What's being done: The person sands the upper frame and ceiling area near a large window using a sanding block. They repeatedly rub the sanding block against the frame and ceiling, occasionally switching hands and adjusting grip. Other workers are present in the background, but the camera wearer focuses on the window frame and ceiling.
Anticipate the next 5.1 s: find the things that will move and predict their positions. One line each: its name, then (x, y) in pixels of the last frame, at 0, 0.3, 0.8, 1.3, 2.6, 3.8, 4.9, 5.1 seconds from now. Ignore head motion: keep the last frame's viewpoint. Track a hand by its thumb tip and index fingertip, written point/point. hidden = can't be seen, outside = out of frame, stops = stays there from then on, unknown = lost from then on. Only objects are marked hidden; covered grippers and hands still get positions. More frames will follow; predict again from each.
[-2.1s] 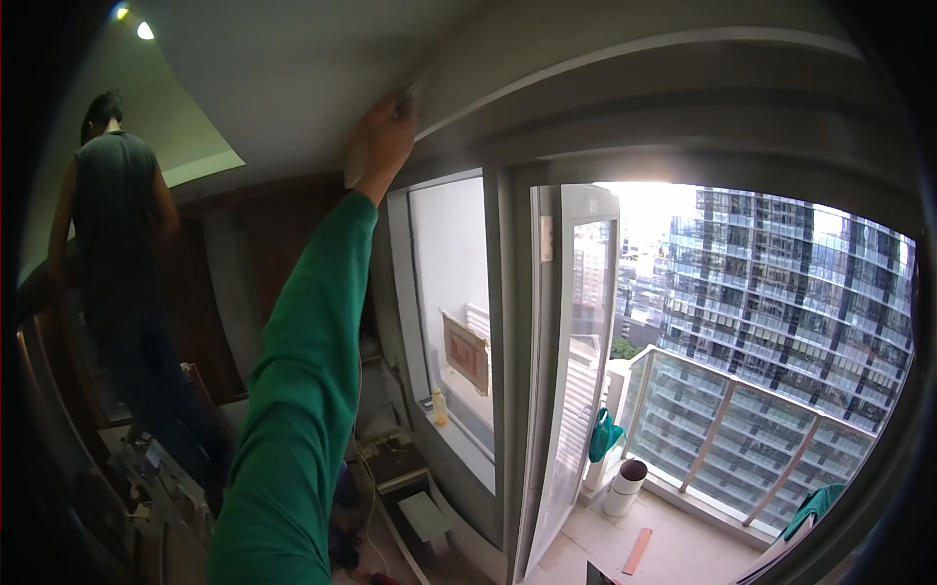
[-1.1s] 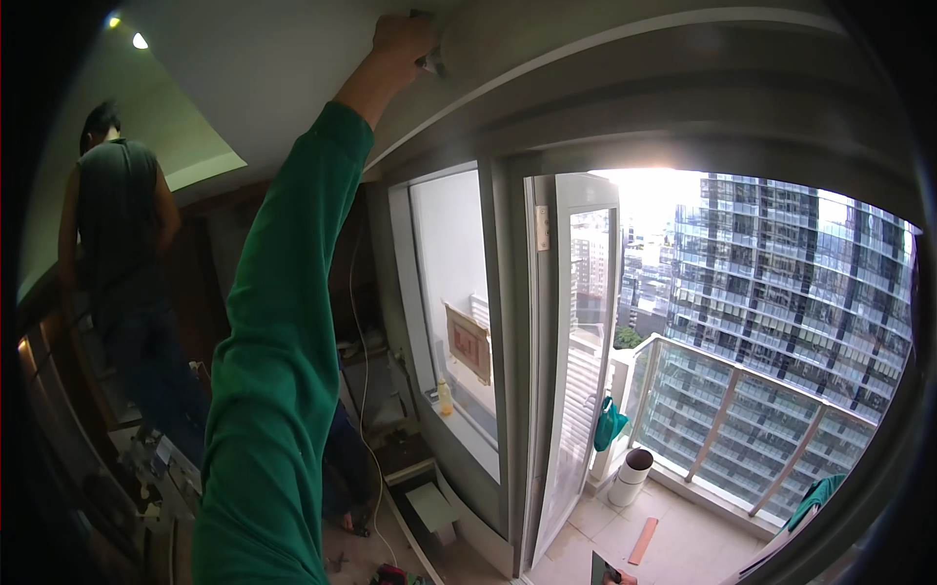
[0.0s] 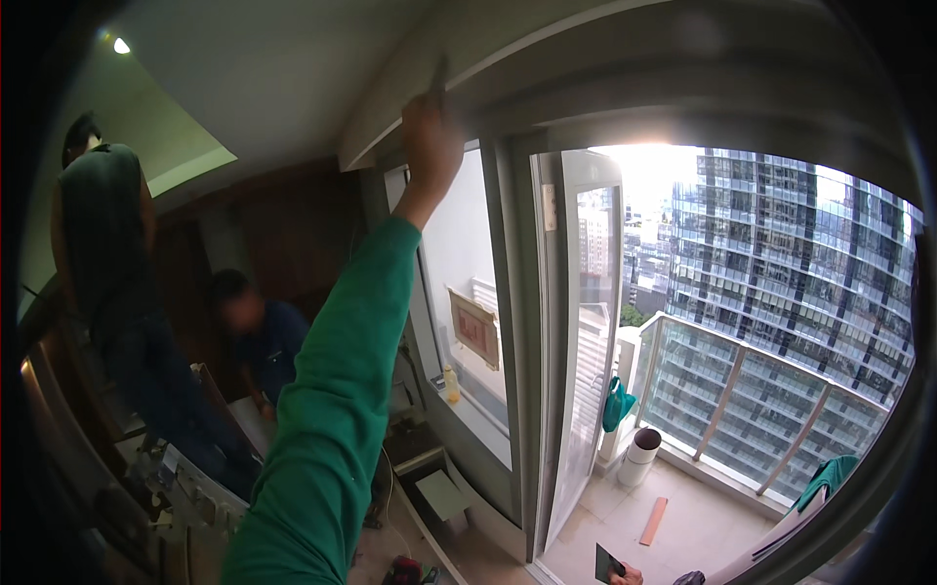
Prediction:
metal putty scraper blade: (438, 79) (379, 92) (434, 53) (597, 12) (356, 425) (371, 460) (405, 578) (407, 577)
metal putty scraper blade: (608, 565) (609, 564) (601, 570) (578, 559) (415, 468) (431, 468) (438, 75) (459, 90)
left hand: (441, 104)/(436, 95) (379, 91)/(379, 102) (437, 37)/(432, 43) outside (350, 445)/(350, 431) (339, 451)/(351, 444) (385, 570)/(388, 569) (383, 571)/(385, 569)
right hand: (609, 577)/(606, 572) (610, 575)/(607, 571) (602, 583)/(599, 577) (585, 568)/(582, 561) (448, 464)/(436, 463) (463, 507)/(420, 483) (459, 76)/(436, 73) (477, 108)/(457, 105)

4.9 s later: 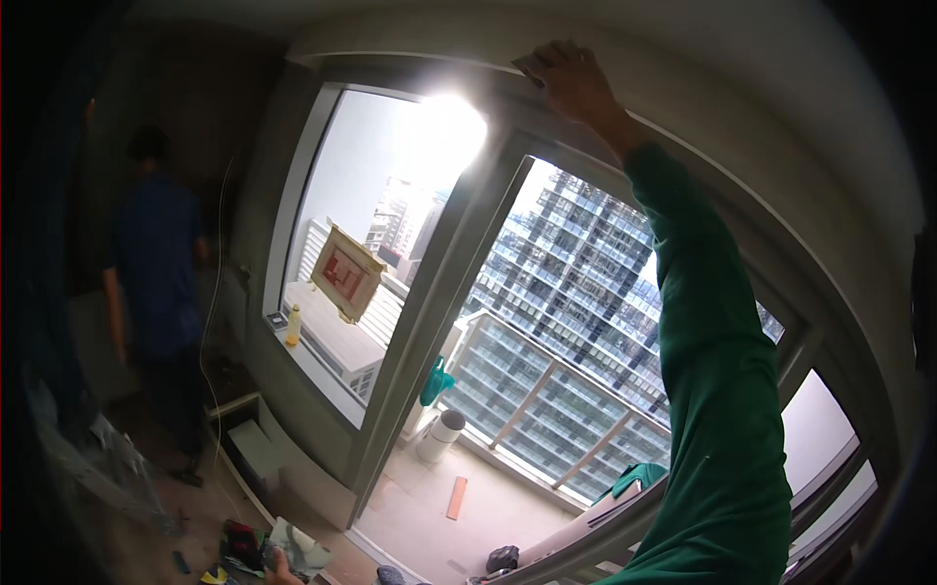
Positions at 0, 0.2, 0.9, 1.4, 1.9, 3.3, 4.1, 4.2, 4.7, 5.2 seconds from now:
metal putty scraper blade: (297, 550) (296, 549) (325, 554) (331, 543) (398, 488) (259, 503) (296, 443) (314, 453) (337, 522) (301, 456)
metal putty scraper blade: (530, 66) (542, 92) (601, 89) (760, 208) (517, 478) (506, 355) (373, 483) (376, 485) (385, 475) (367, 461)
left hand: (276, 544)/(272, 541) (270, 545)/(266, 542) (288, 540)/(289, 536) (297, 529)/(306, 525) (370, 480)/(382, 472) (225, 494)/(237, 483) (291, 460)/(277, 441) (315, 475)/(301, 455) (320, 512)/(316, 499) (284, 447)/(293, 437)
right hand: (545, 80)/(530, 63) (544, 114)/(531, 100) (616, 83)/(600, 78) (788, 216)/(758, 199) (524, 487)/(516, 464) (542, 352)/(521, 342) (412, 475)/(392, 471) (402, 477)/(388, 481) (403, 483)/(399, 473) (373, 491)/(358, 470)

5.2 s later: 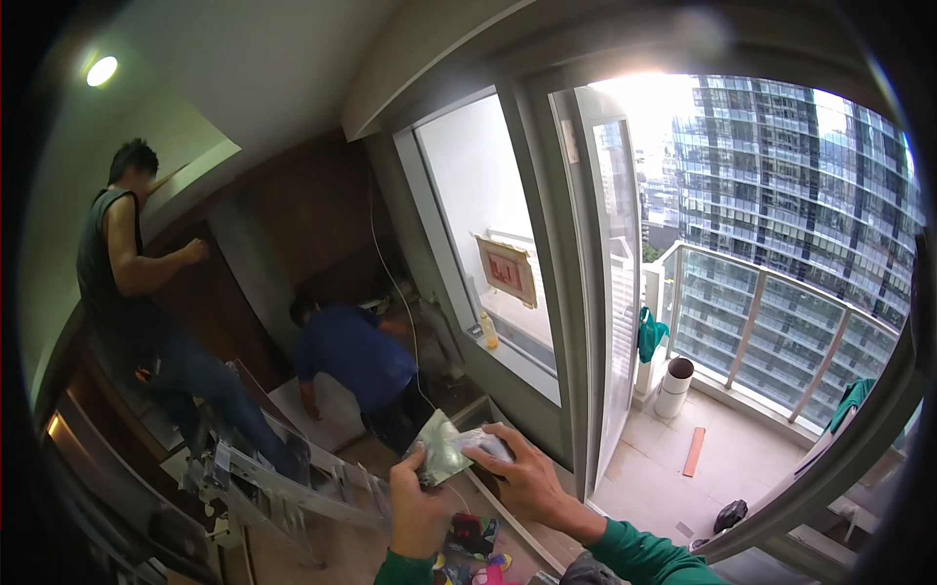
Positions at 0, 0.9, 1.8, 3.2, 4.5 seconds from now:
metal putty scraper blade: (436, 448) (407, 382) (394, 268) hidden hidden
metal putty scraper blade: (480, 446) (515, 300) (493, 252) (422, 64) (429, 50)
left hand: (418, 443)/(430, 434) (381, 369)/(392, 362) (364, 258)/(366, 253) outside outside
right hand: (491, 472)/(467, 454) (534, 287)/(511, 289) (515, 285)/(495, 256) (406, 69)/(434, 58) (403, 54)/(449, 42)

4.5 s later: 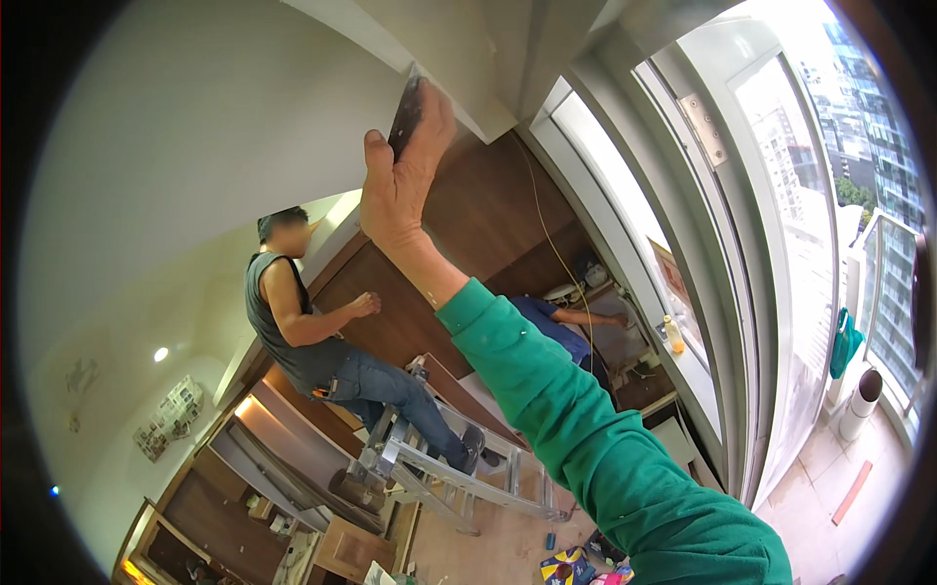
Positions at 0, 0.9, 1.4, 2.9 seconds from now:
metal putty scraper blade: (407, 111) (393, 101) (374, 93) (316, 88)
left hand: outside/(377, 583) outside/(387, 578) (382, 581)/(393, 573) (390, 577)/(400, 573)
right hand: (377, 139)/(429, 82) (352, 136)/(411, 76) (334, 138)/(402, 61) (266, 161)/(355, 37)

